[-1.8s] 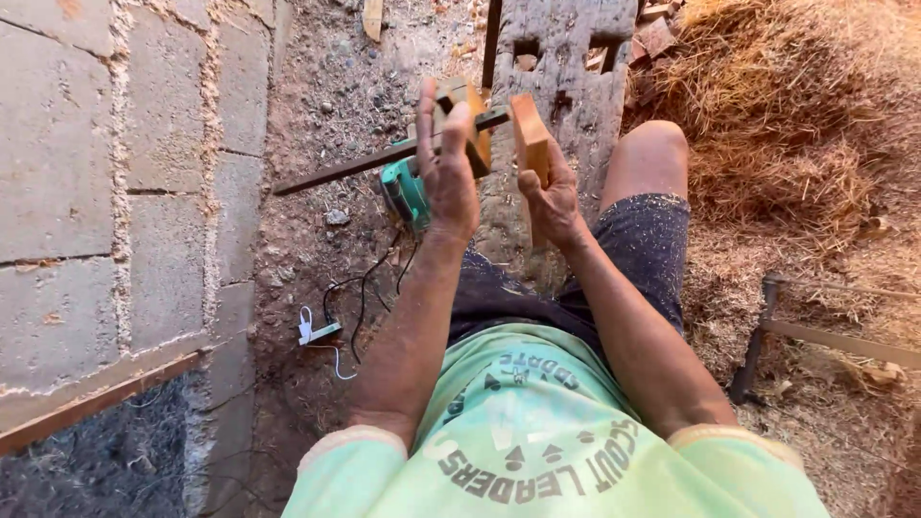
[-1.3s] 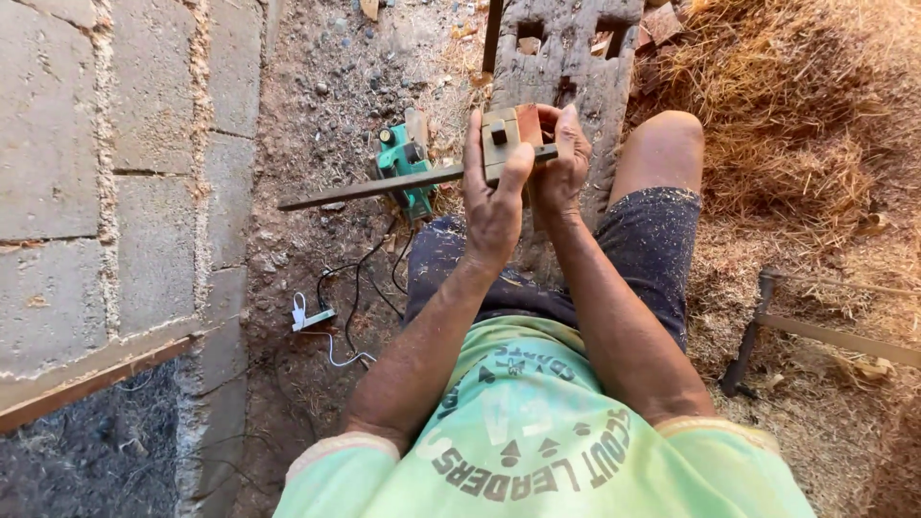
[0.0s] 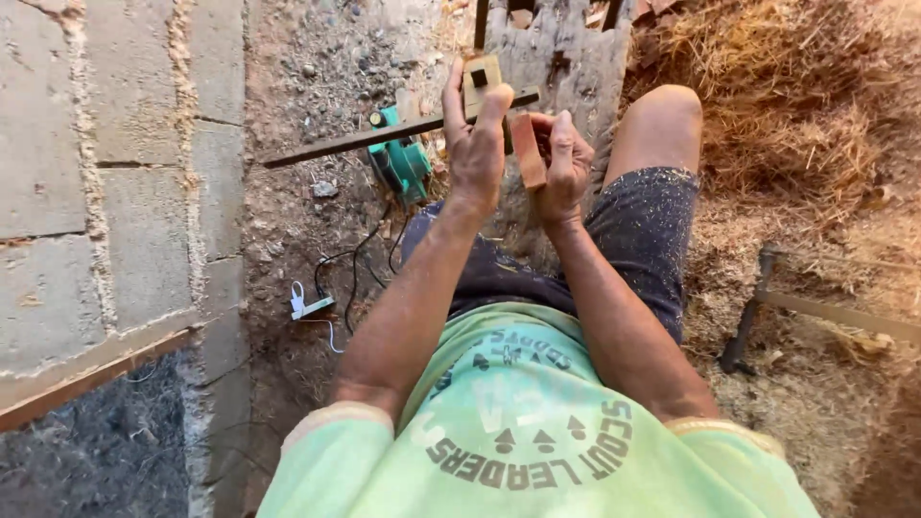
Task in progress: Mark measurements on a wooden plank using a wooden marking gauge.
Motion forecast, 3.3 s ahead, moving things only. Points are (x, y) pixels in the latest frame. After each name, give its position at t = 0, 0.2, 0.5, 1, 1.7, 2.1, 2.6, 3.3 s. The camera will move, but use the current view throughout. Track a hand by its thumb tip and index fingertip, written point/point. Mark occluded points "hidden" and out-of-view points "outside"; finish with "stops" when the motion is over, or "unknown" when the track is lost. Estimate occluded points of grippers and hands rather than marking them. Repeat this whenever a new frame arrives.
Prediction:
wooden marking gauge: (482, 95) (486, 119) (507, 215) (474, 200) (548, 139) (546, 138) (565, 131) (504, 208)
short wooden plank: (527, 151) (531, 183) (536, 210) (568, 114) (565, 103) (561, 113) (577, 105) (558, 120)
left hand: (503, 91)/(460, 59) (537, 133)/(463, 78) (550, 238)/(482, 166) (510, 214)/(451, 157) (568, 151)/(535, 101) (563, 152)/(535, 96) (584, 151)/(553, 94) (523, 217)/(500, 173)
right hand: (567, 117)/(527, 117) (557, 144)/(534, 153) (559, 203)/(515, 212) (583, 89)/(553, 105) (578, 94)/(552, 102) (578, 94)/(549, 98) (585, 100)/(556, 107) (588, 118)/(579, 107)

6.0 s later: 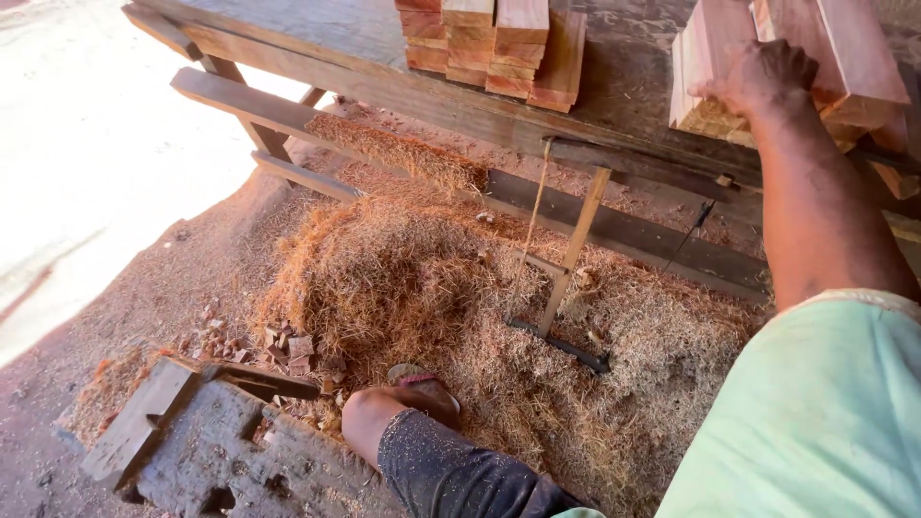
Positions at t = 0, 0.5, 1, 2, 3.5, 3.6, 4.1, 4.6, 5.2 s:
short wooden plank: (731, 46) (714, 34) (656, 100) outside outside outside outside outside outside
right hand: (688, 97)/(732, 52) (707, 88)/(734, 62) (677, 136)/(673, 103) outside outside outside outside outside outside

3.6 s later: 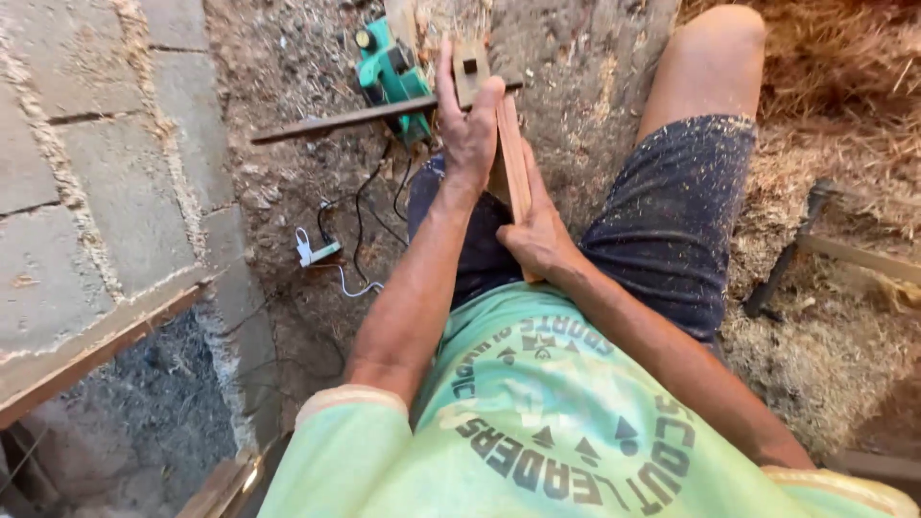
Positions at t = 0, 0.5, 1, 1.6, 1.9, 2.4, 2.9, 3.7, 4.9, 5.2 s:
wooden marking gauge: (471, 78) (467, 119) (477, 77) (454, 64) (473, 67) (471, 56) (471, 51) (487, 22) (477, 165) (582, 71)
short wooden plank: (515, 176) (515, 195) (519, 179) (525, 80) (527, 80) (529, 106) (534, 103) (548, 118) (595, 35) (601, 22)
left hand: (492, 83)/(447, 38) (492, 123)/(442, 80) (497, 77)/(455, 41) (454, 70)/(404, 8) (494, 82)/(436, 18) (500, 71)/(446, 9) (504, 68)/(445, 17) (514, 25)/outside (492, 171)/(445, 108) (604, 86)/(555, 13)
right hand: (505, 235)/(523, 141) (509, 242)/(521, 146) (510, 241)/(527, 149) (529, 142)/(541, 46) (588, 27)/(526, 11) (570, 55)/(525, 60) (577, 46)/(530, 59) (593, 71)/(540, 69) (609, 19)/(584, 31) (631, 9)/(582, 21)

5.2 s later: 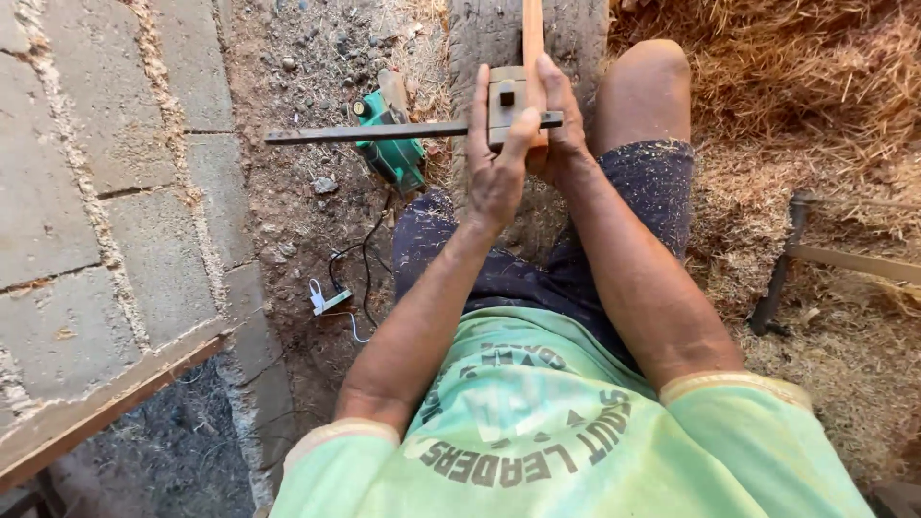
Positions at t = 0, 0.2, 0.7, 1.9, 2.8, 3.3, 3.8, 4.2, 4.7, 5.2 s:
wooden marking gauge: (508, 108) (521, 100) (518, 116) (504, 170) (427, 152) (437, 145) (436, 156) (412, 134) (418, 97) (446, 128)
short wooden plank: (534, 69) (541, 71) (540, 79) (535, 78) (477, 225) (483, 215) (485, 223) (480, 209) (465, 105) (485, 94)
left hand: (524, 117)/(481, 66) (545, 117)/(497, 62) (541, 131)/(497, 70) (521, 187)/(481, 131) (442, 154)/(411, 131) (454, 149)/(416, 119) (450, 153)/(418, 129) (416, 116)/(388, 89) (421, 98)/(383, 50) (468, 137)/(420, 89)
right hand: (552, 56)/(522, 70) (563, 57)/(521, 68) (557, 59)/(524, 67) (546, 67)/(536, 61) (458, 240)/(465, 172) (468, 232)/(471, 158) (467, 243)/(473, 165) (463, 226)/(477, 149) (481, 139)/(467, 62) (527, 57)/(484, 64)

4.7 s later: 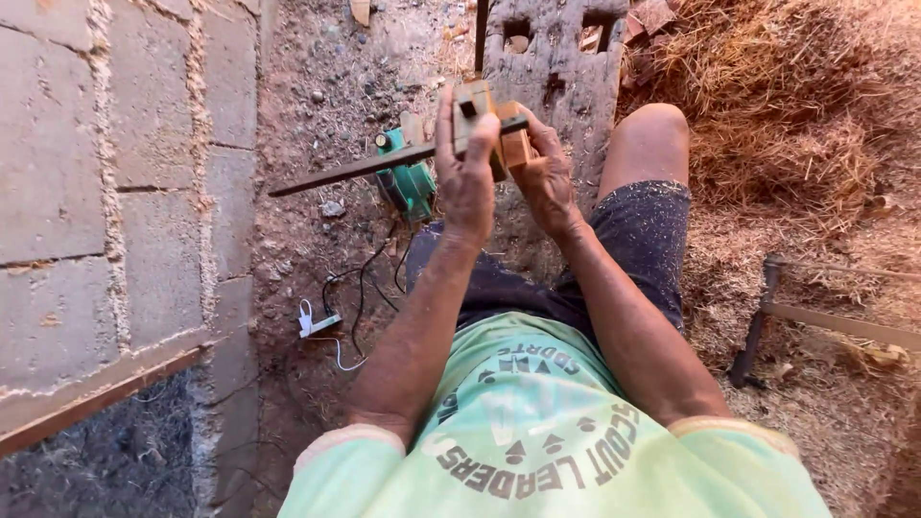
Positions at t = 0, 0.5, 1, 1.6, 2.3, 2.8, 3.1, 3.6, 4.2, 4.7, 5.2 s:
wooden marking gauge: (476, 125) (495, 155) (486, 116) (487, 105) (494, 131) (477, 205) (458, 195) (468, 156) (489, 160) (515, 156) (541, 143)
short wooden plank: (514, 138) (526, 135) (527, 142) (531, 157) (536, 190) (556, 220) (559, 126) (522, 142) (560, 127) stops
left hand: (485, 123)/(448, 85) (517, 163)/(474, 121) (509, 131)/(467, 95) (511, 114)/(471, 76) (511, 135)/(474, 100) (492, 227)/(449, 168) (465, 200)/(428, 156) (470, 159)/(435, 122) (494, 162)/(462, 125) (523, 156)/(496, 119) (559, 148)/(524, 110)
right hand: (528, 165)/(516, 105) (568, 107)/(527, 110) (565, 106)/(527, 110) (572, 114)/(536, 119) (581, 157)/(542, 157) (559, 219)/(545, 212) (565, 121)/(562, 112) (527, 156)/(540, 129) (570, 126)/(568, 117) (573, 120)/(565, 113) (576, 117)/(564, 113)

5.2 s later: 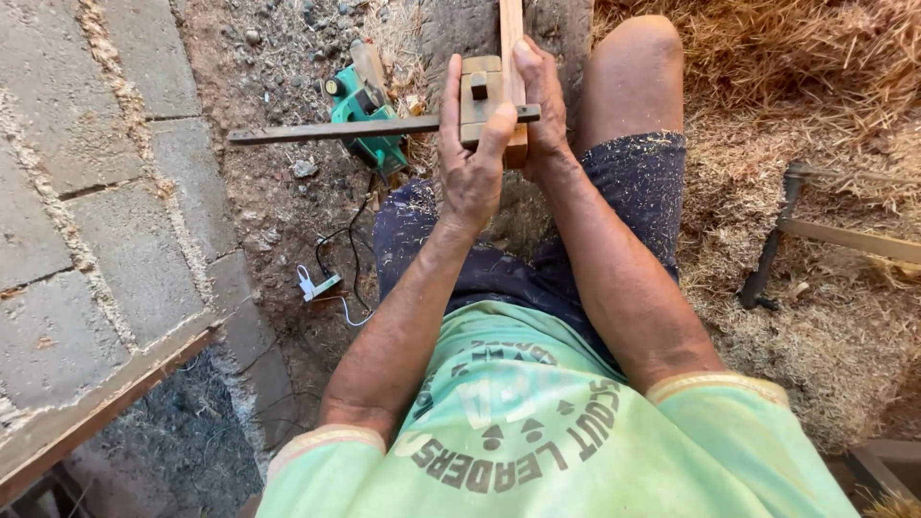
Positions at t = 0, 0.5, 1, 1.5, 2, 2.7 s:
wooden marking gauge: (481, 102) (495, 105) (496, 114) (495, 117) (490, 176) (459, 176)
short wooden plank: (514, 69) (527, 73) (526, 68) (524, 56) (524, 48) (707, 98)
left hand: (501, 111)/(456, 57) (516, 123)/(470, 59) (518, 128)/(475, 63) (512, 138)/(471, 73) (512, 197)/(469, 132) (481, 181)/(463, 136)
right hand: (528, 53)/(520, 38) (534, 57)/(507, 52) (537, 56)/(517, 46) (537, 57)/(509, 57) (538, 50)/(523, 47) (701, 160)/(679, 102)

